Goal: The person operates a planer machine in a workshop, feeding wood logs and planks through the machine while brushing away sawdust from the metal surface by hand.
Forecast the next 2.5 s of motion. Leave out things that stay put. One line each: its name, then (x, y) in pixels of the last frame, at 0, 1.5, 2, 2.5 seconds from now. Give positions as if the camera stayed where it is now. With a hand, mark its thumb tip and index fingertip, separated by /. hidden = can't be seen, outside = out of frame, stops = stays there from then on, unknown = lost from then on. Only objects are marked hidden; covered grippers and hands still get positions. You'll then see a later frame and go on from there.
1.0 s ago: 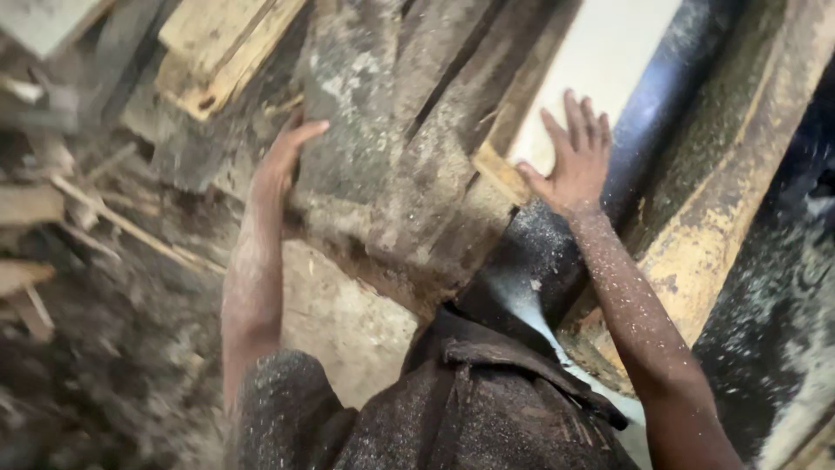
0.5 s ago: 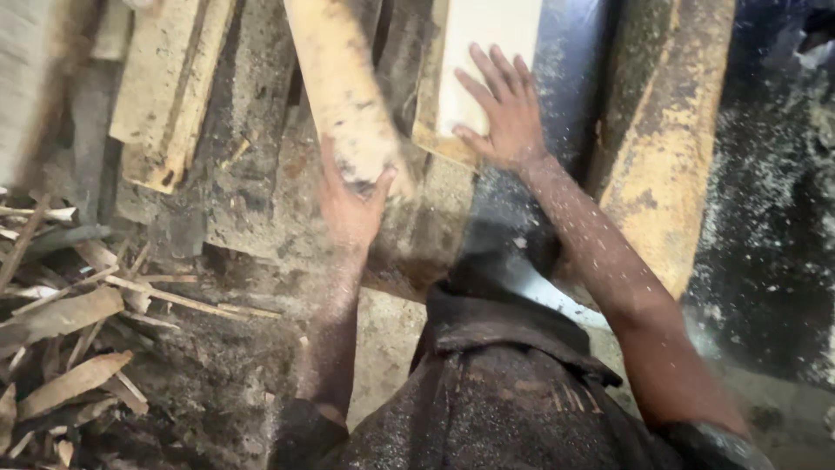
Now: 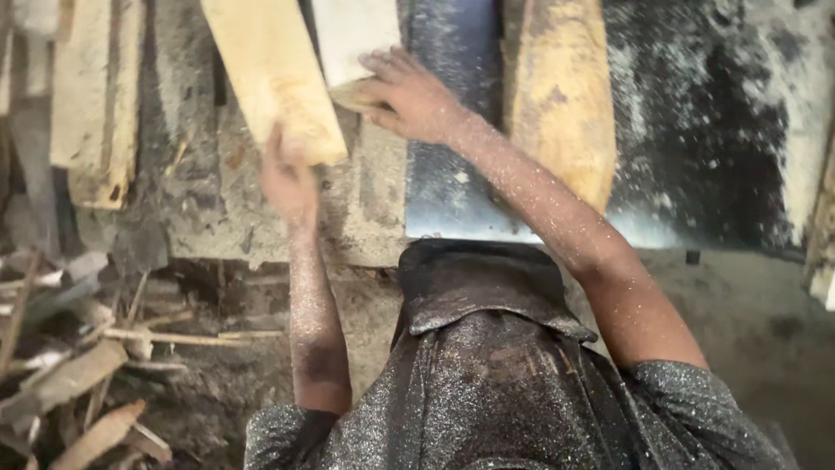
yellowish wooden plank: (274, 68) (290, 141) stops
left hand: (304, 143)/(270, 122) (490, 281)/(484, 268) (471, 242)/(452, 220) (482, 249)/(448, 216)
right hand: (368, 116)/(357, 83) (662, 270)/(658, 260) (650, 260)/(667, 233) (627, 229)/(664, 192)

